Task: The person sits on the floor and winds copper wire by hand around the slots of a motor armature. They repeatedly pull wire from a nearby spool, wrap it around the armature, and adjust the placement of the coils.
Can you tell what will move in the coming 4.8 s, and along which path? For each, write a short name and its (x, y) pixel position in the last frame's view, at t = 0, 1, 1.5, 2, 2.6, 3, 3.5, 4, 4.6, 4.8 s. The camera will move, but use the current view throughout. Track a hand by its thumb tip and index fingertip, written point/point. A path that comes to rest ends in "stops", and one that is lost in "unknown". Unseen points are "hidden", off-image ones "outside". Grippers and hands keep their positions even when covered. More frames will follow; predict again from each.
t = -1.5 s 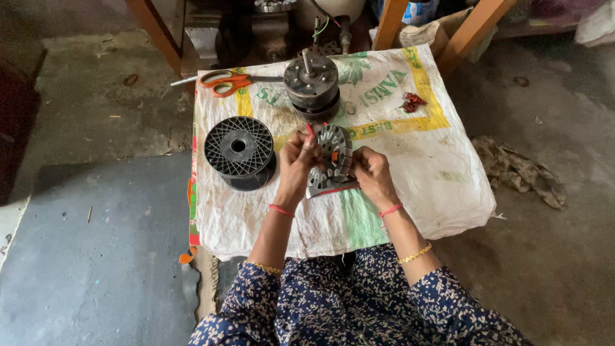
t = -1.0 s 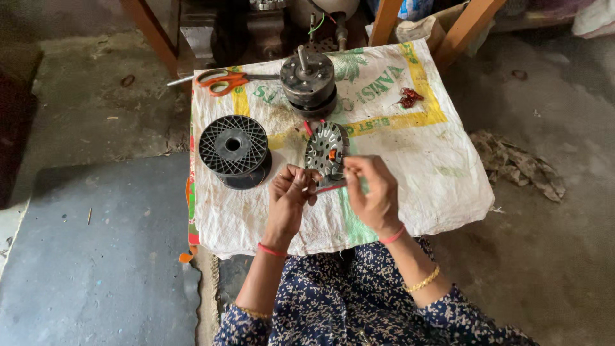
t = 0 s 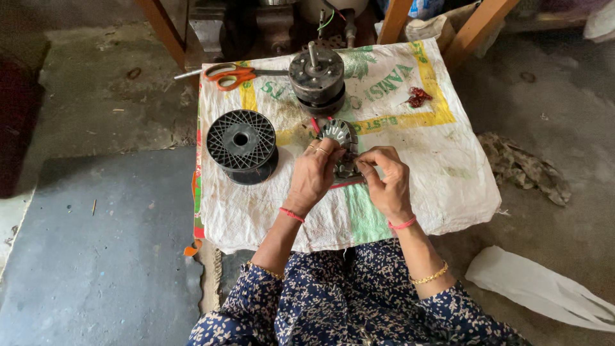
thin copper wire: (350, 157) (344, 152) (328, 134) (306, 154) (312, 179) (341, 165) (347, 159) (349, 160) (336, 134) (328, 134)
left hand: (340, 153)/(335, 151) (328, 149)/(325, 151) (317, 122)/(324, 128) (289, 148)/(296, 155) (305, 179)/(307, 183) (332, 159)/(328, 161) (336, 154)/(328, 154) (341, 160)/(337, 158) (339, 134)/(329, 137) (330, 136)/(322, 137)
right hand: (359, 161)/(361, 159) (353, 162)/(354, 158) (358, 148)/(356, 145) (363, 156)/(364, 155) (330, 190)/(323, 183) (347, 171)/(349, 172) (358, 164)/(359, 163) (359, 166)/(359, 164) (361, 152)/(360, 158) (360, 158)/(360, 161)

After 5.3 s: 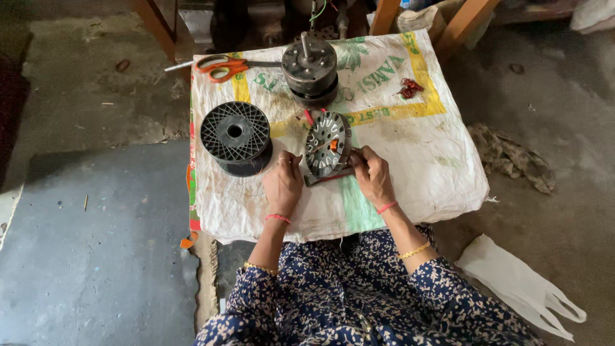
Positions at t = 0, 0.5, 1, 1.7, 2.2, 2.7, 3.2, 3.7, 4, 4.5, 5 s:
slotted metal motor armature: (328, 145) (331, 143) (331, 142) (334, 137) (334, 137) (334, 137) (338, 130) (336, 137) (339, 142) (331, 142) (331, 126)
thin copper wire: (305, 155) (307, 159) (306, 159) (319, 193) (330, 174) (338, 156) (348, 153) (339, 151) (336, 127) (306, 145) (296, 157)
left hand: (298, 156)/(292, 160) (304, 160)/(298, 164) (304, 159)/(299, 161) (321, 200)/(315, 201) (330, 169)/(335, 156) (332, 151)/(328, 149) (340, 149)/(332, 148) (329, 144)/(321, 145) (339, 125)/(330, 124) (303, 144)/(294, 148) (283, 164)/(274, 172)
right hand: (353, 156)/(358, 160) (355, 166)/(360, 160) (354, 164)/(359, 155) (322, 185)/(322, 175) (329, 189)/(332, 181) (346, 162)/(349, 158) (356, 159)/(359, 157) (352, 161)/(357, 157) (356, 149)/(359, 151) (353, 150)/(353, 148) (343, 154)/(341, 148)

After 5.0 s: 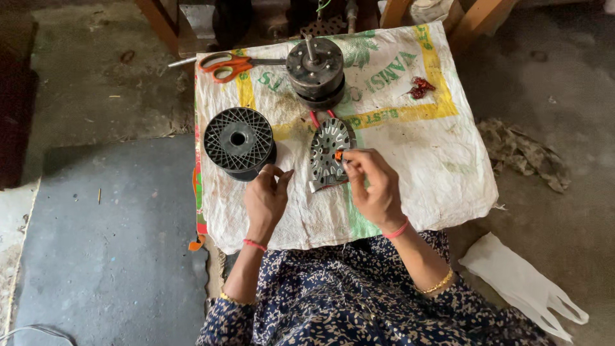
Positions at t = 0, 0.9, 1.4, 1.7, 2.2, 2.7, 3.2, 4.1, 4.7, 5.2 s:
slotted metal motor armature: (332, 150) (332, 150) (332, 150) (332, 150) (343, 145) (341, 148) (338, 151) (341, 149) (341, 149) (346, 143)
thin copper wire: (303, 167) (332, 181) (334, 175) (351, 168) (356, 161) (344, 153) (324, 139) (318, 198) (350, 178) (356, 161)
left hand: (290, 172)/(281, 179) (329, 194)/(331, 164) (337, 182)/(340, 166) (338, 171)/(341, 163) (338, 169)/(336, 159) (323, 142)/(321, 155) (319, 137)/(311, 148) (307, 198)/(311, 210) (339, 166)/(338, 170) (341, 157)/(339, 158)
right hand: (350, 167)/(349, 160) (333, 189)/(330, 183) (343, 182)/(340, 174) (363, 169)/(360, 166) (371, 164)/(369, 163) (366, 151)/(365, 151) (364, 151)/(362, 153) (332, 194)/(325, 186) (355, 188)/(360, 189) (368, 166)/(371, 167)

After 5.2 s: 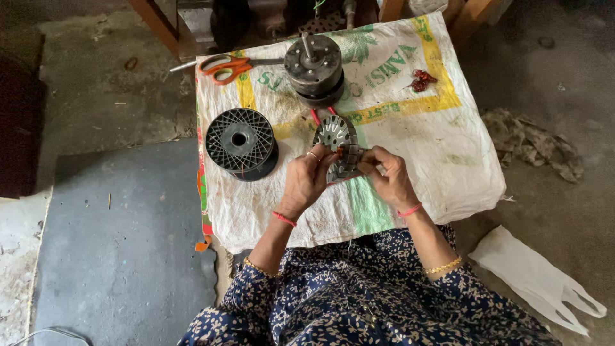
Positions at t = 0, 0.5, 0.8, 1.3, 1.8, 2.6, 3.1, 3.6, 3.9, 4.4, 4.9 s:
slotted metal motor armature: (336, 142) (331, 151) (333, 151) (326, 154) (326, 154) (329, 153) (332, 153) (332, 155) (334, 152) (330, 155) (330, 155)
thin copper wire: (348, 160) (328, 152) (292, 152) (300, 200) (310, 188) (344, 160) (328, 158) (313, 156) (299, 149) (310, 192) (303, 214)
left hand: (332, 157)/(330, 158) (303, 134)/(309, 148) (285, 152)/(282, 164) (288, 192)/(292, 205) (302, 172)/(311, 181) (331, 156)/(322, 159) (317, 155)/(318, 161) (293, 145)/(301, 157) (287, 140)/(292, 155) (285, 184)/(291, 196) (286, 222)/(279, 223)
right hand: (360, 164)/(363, 165) (363, 152)/(365, 151) (364, 154)/(366, 154) (331, 182)/(328, 172) (323, 198)/(322, 195) (359, 167)/(361, 164) (361, 164)/(361, 162) (358, 151)/(359, 153) (365, 155)/(364, 154) (345, 180)/(344, 171) (323, 205)/(322, 198)

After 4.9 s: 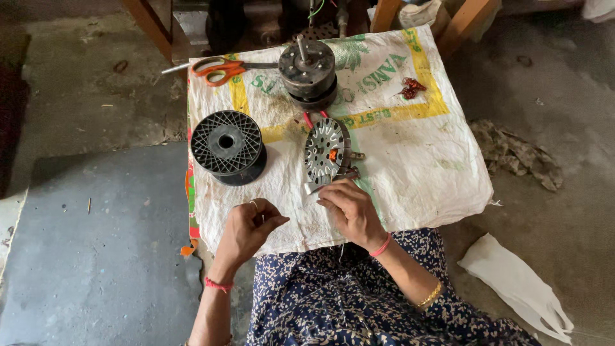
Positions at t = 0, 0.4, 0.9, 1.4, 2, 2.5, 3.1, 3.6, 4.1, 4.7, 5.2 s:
thin copper wire: (302, 210) (309, 217) (298, 217) (304, 205) (301, 217) (298, 211) (282, 221) (321, 203) (312, 190) (312, 189) (313, 185)
white plastic bag: (512, 281) (512, 281) (512, 281) (512, 281) (512, 281) (512, 281) (512, 281) (512, 281) (512, 281) (454, 257) (433, 245)
left hand: (284, 219)/(277, 220) (298, 223)/(295, 221) (267, 232)/(263, 228) (282, 221)/(289, 212) (280, 222)/(282, 224) (284, 207)/(288, 211) (245, 203)/(235, 210) (322, 187)/(327, 181) (309, 192)/(313, 188) stops
right hand: (323, 202)/(322, 194) (320, 205)/(318, 200) (334, 204)/(332, 202) (322, 205)/(324, 204) (321, 210)/(326, 211) (320, 218)/(310, 215) (325, 236)/(317, 238) (328, 251)/(329, 244) (413, 243)/(414, 243) (445, 260)/(452, 263) (445, 218)/(450, 218)

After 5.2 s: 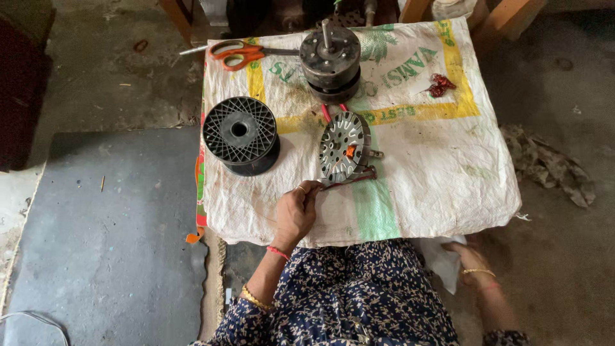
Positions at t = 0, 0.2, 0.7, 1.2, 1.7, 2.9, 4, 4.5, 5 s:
thin copper wire: (320, 186) (320, 188) (321, 189) (323, 188) (318, 182) (319, 186) (318, 189) (318, 190) (326, 213)
left hand: (315, 190)/(319, 186) (316, 189)/(319, 186) (316, 190)/(320, 186) (318, 190)/(321, 186) (312, 186)/(316, 182) (316, 188)/(319, 185) (311, 192)/(315, 189) (312, 195)/(315, 192) (313, 229)/(319, 225)
right hand: (456, 230)/(460, 230) (428, 244)/(435, 245) (409, 230)/(416, 229) (394, 217)/(402, 216) (396, 216)/(403, 213) (402, 225)/(409, 220) (448, 154)/(425, 196) (378, 181)/(394, 202) (337, 197)/(335, 184)

